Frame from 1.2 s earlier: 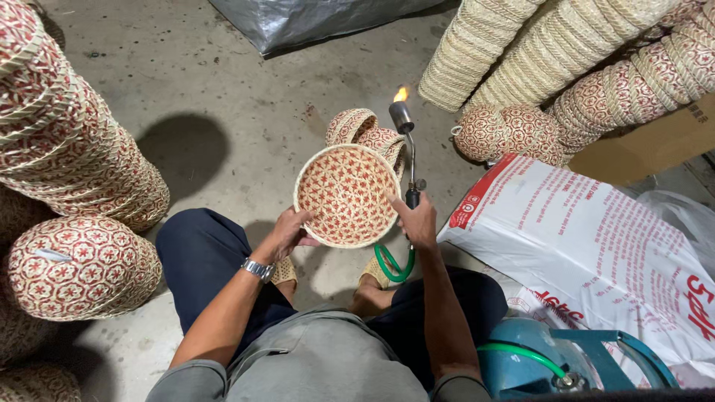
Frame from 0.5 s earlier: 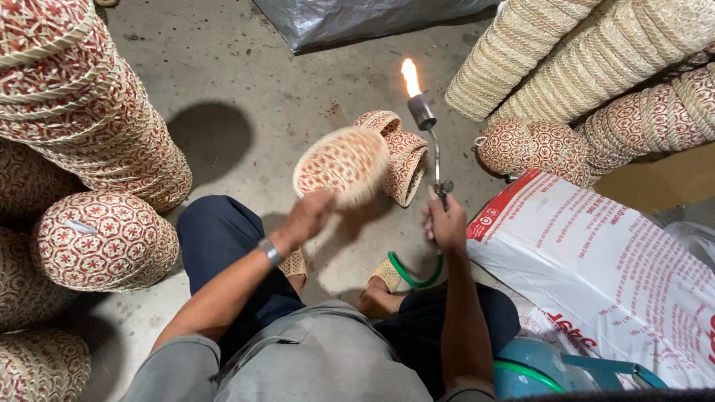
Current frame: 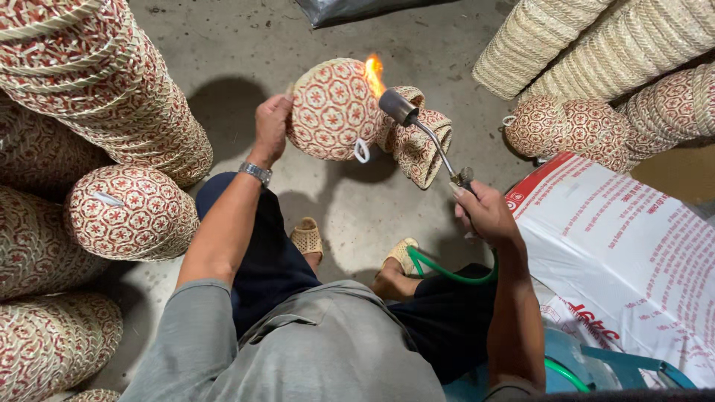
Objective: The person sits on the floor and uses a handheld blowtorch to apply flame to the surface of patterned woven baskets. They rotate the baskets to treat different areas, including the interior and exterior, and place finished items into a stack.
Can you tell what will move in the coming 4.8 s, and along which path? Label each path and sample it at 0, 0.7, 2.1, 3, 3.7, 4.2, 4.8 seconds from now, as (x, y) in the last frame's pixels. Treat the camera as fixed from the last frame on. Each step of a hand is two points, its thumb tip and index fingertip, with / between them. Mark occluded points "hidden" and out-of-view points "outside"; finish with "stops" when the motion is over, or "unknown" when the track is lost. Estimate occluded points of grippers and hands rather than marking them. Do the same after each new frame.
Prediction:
red-patterned woven basket: (333, 108) (323, 93) (333, 96) (321, 85) (319, 83) (323, 79) (334, 104)
gas blowtorch with green hose: (438, 148) (427, 156) (431, 134) (425, 150) (444, 129) (416, 143) (446, 139)
left hand: (288, 97)/(299, 102) (269, 97)/(288, 90) (296, 82)/(303, 91) (280, 90)/(290, 85) (264, 90)/(278, 81) (287, 92)/(299, 91) (291, 97)/(299, 106)
right hand: (457, 190)/(459, 211) (450, 199)/(451, 218) (451, 172)/(456, 190) (448, 189)/(455, 208) (464, 168)/(468, 189) (438, 186)/(442, 204) (465, 170)/(468, 187)

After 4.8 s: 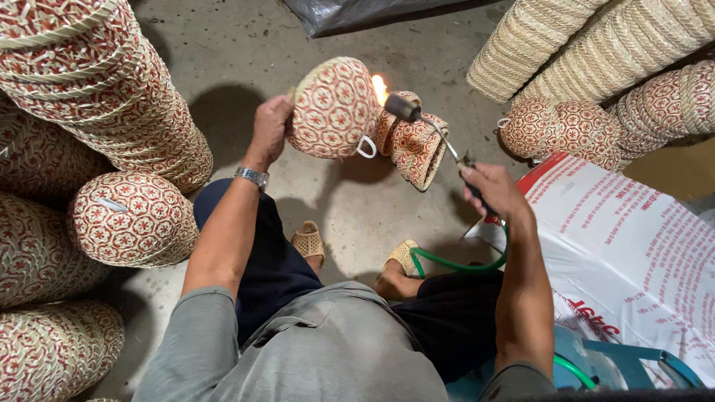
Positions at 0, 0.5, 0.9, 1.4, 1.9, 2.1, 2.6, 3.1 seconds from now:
red-patterned woven basket: (333, 107) (326, 104) (308, 92) (340, 107) (373, 135) (386, 151) (398, 190) (377, 136)
gas blowtorch with green hose: (445, 140) (419, 165) (423, 143) (426, 121) (453, 120) (463, 122) (462, 129) (410, 156)
left hand: (291, 100)/(299, 110) (296, 96)/(304, 93) (326, 138)/(326, 138) (343, 169)/(343, 165) (375, 198)/(383, 187) (399, 211)/(410, 194) (361, 162)/(369, 159) (342, 158)/(348, 154)
right hand: (464, 170)/(467, 187) (446, 196)/(452, 213) (446, 184)/(450, 201) (437, 152)/(446, 170) (424, 158)/(434, 173) (428, 162)/(441, 174) (446, 174)/(460, 183) (417, 194)/(425, 199)

